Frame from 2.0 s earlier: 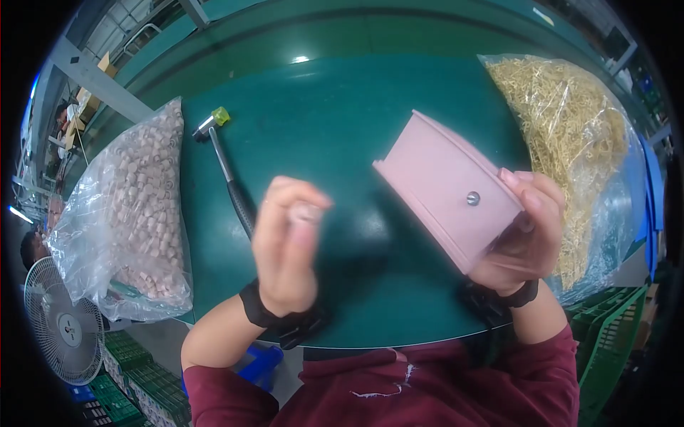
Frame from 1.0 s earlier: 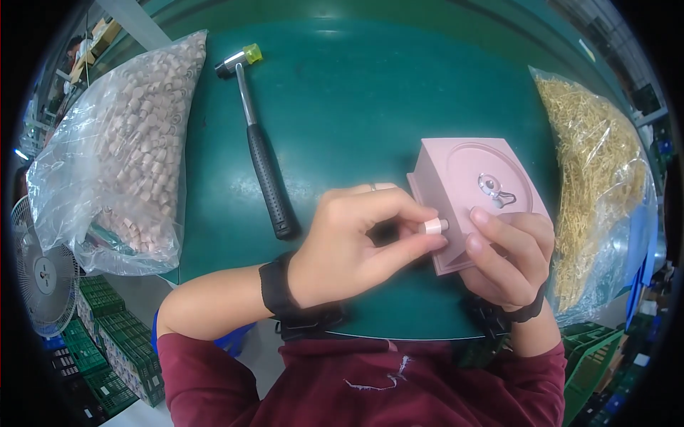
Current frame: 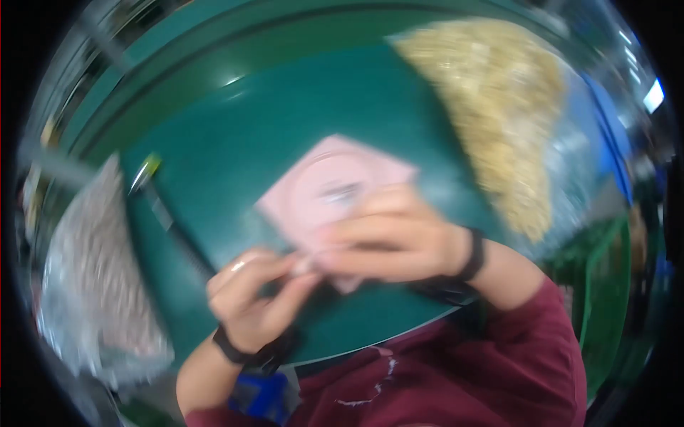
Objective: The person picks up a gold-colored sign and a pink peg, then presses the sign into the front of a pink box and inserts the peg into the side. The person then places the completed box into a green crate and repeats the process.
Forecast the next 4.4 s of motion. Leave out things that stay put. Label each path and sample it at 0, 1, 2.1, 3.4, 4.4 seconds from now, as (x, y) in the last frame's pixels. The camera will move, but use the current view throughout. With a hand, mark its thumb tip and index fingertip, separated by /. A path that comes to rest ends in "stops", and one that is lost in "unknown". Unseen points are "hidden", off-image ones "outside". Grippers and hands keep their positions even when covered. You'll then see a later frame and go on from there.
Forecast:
pink box: (333, 203) (584, 284) (593, 338) (559, 325) (560, 335)
small pink peg: (303, 265) (552, 349) hidden hidden hidden
left hand: (310, 271)/(293, 265) (583, 305)/(578, 272) (556, 300)/(571, 279) unknown
right hand: (350, 267)/(336, 260) (612, 322)/(640, 242) (598, 338)/(600, 326) (565, 324)/(559, 320) (569, 329)/(565, 332)

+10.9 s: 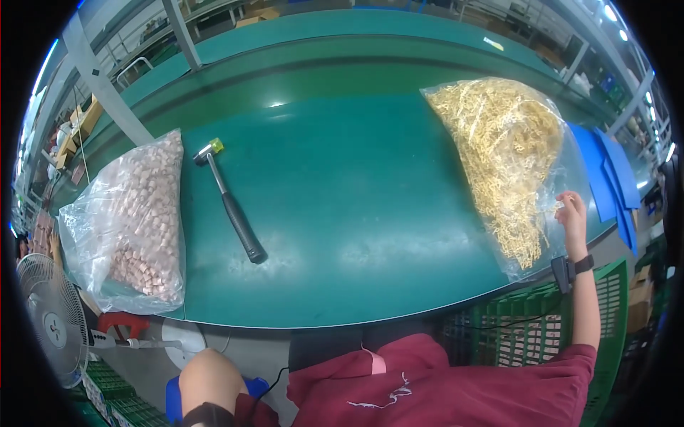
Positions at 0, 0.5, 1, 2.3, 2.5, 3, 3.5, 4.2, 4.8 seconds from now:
gold lettered sign: (558, 207) hidden hidden (361, 223) (357, 225) (352, 218) (346, 208) stops
right hand: (567, 195)/(562, 193) (584, 191)/(583, 182) (419, 275)/(407, 265) (358, 206)/(364, 202) (356, 213)/(362, 203) (353, 213)/(363, 203) (354, 204)/(363, 194) (351, 207)/(357, 203) (352, 208)/(356, 199)

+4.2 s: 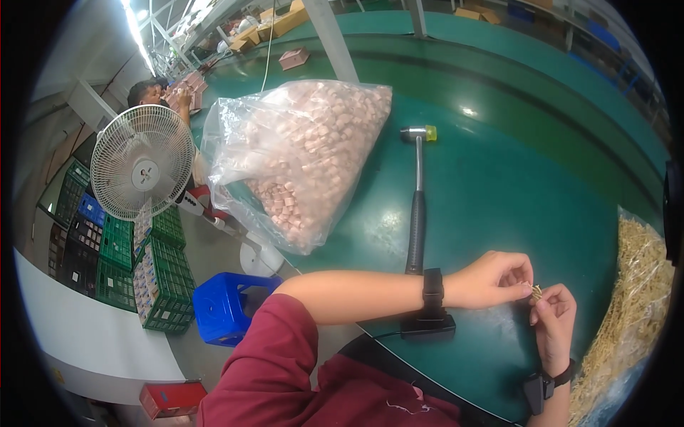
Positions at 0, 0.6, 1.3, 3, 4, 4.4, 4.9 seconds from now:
gold lettered sign: (537, 292) (535, 292) (535, 291) (533, 293) (534, 293) (533, 292) (546, 279)
left hand: (529, 293)/(525, 286) (526, 294)/(523, 288) (527, 294)/(522, 288) (525, 299)/(521, 292) (526, 297)/(523, 290) (525, 298)/(523, 291) (530, 216)/(537, 220)

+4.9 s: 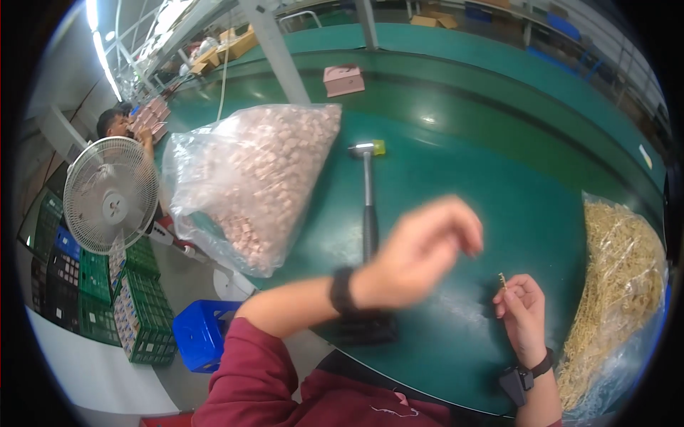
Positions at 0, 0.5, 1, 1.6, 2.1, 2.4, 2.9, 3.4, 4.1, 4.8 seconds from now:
gold lettered sign: (503, 283) (515, 254) (512, 245) (532, 288) (516, 321) (513, 309) (478, 298) (483, 300) (483, 302) (469, 305)
pink box: (343, 80) (376, 74) (400, 79) (495, 202) (543, 290) (530, 264) (470, 303) (471, 299) (491, 295) (482, 286)
left hand: (463, 231)/(472, 233) (361, 72)/(356, 65) (391, 76)/(388, 70) (510, 164)/(489, 152) (549, 244)/(546, 204) (482, 272)/(492, 210) (438, 304)/(463, 265) (439, 307)/(468, 260) (474, 301)/(471, 245) (465, 309)/(467, 236)
right hand: (509, 291)/(510, 285) (518, 262)/(520, 257) (515, 253)/(517, 245) (526, 296)/(535, 291) (518, 327)/(525, 326) (518, 321)/(520, 316) (489, 310)/(484, 301) (485, 328)/(492, 299) (497, 306)/(510, 259) (475, 313)/(514, 256)

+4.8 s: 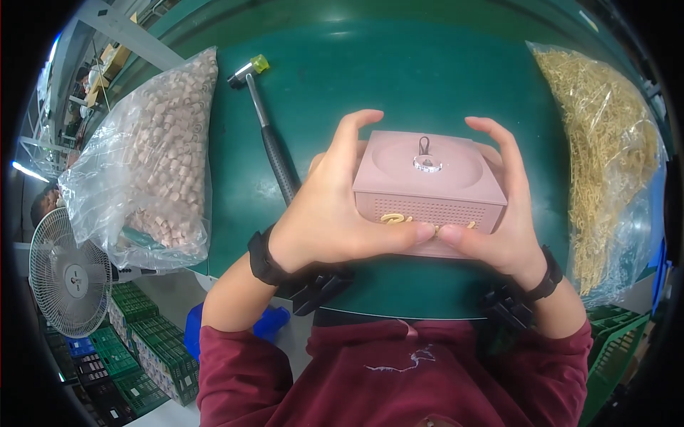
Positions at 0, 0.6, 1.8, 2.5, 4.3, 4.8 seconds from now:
gold lettered sign: (427, 224) (436, 220) (401, 156) hidden hidden hidden
pink box: (430, 192) (433, 197) (414, 168) (495, 157) (454, 170) (458, 179)
small pink peg: hidden (350, 170) hidden (398, 199) (419, 195) (427, 209)
left hand: (423, 234)/(383, 118) (416, 210)/(378, 112) (352, 147)/(407, 134) (391, 193)/(415, 151) (414, 212)/(419, 179) (426, 227)/(427, 185)
right hand: (443, 235)/(473, 122) (466, 212)/(478, 123) (448, 232)/(485, 129) (495, 185)/(533, 149) (454, 202)/(456, 190) (461, 210)/(471, 198)

